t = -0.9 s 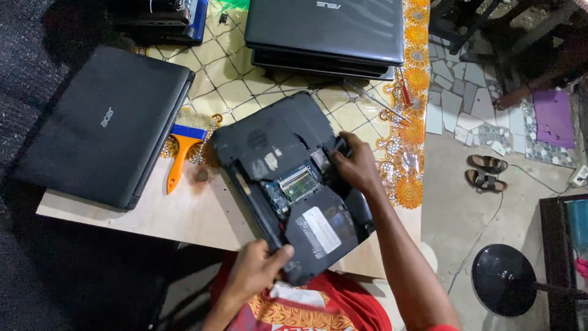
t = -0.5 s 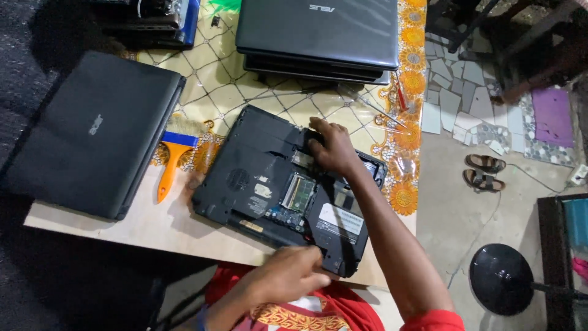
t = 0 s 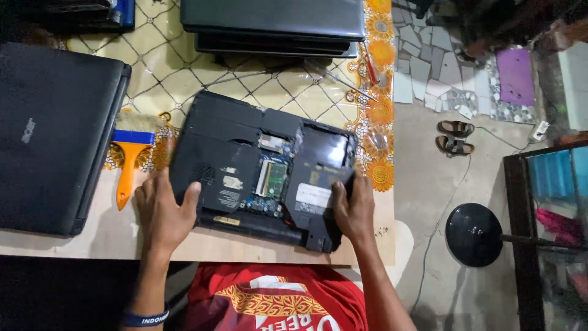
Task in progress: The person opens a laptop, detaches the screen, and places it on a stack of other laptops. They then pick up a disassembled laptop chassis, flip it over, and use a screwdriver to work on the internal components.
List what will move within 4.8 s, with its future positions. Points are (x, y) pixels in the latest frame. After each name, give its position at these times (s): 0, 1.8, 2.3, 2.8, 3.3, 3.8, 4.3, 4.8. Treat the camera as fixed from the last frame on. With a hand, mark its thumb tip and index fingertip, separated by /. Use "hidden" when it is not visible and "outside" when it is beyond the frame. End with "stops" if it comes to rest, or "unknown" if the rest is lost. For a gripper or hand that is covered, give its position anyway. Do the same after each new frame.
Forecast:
long red-handled screwdriver: (368, 61) (368, 61) (368, 61) (368, 61) (368, 61) (404, 49) (507, 251) (486, 255)
left hand: (199, 185)/(167, 167) (173, 210)/(167, 190) (174, 206)/(174, 187) (170, 204)/(173, 182) (162, 207)/(167, 184) (161, 205)/(163, 187) (341, 236)/(346, 211) (348, 229)/(367, 203)

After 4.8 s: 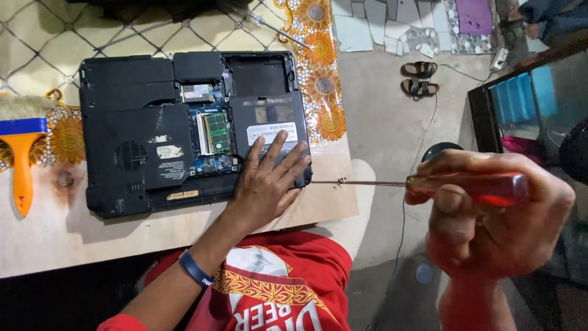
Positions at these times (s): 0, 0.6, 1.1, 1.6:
left hand: (297, 189)/(309, 157) (295, 191)/(309, 157) (298, 190)/(311, 156) (297, 162)/(324, 138)
right hand: (450, 174)/(457, 169) (449, 179)/(419, 182) (418, 168)/(426, 166) unknown

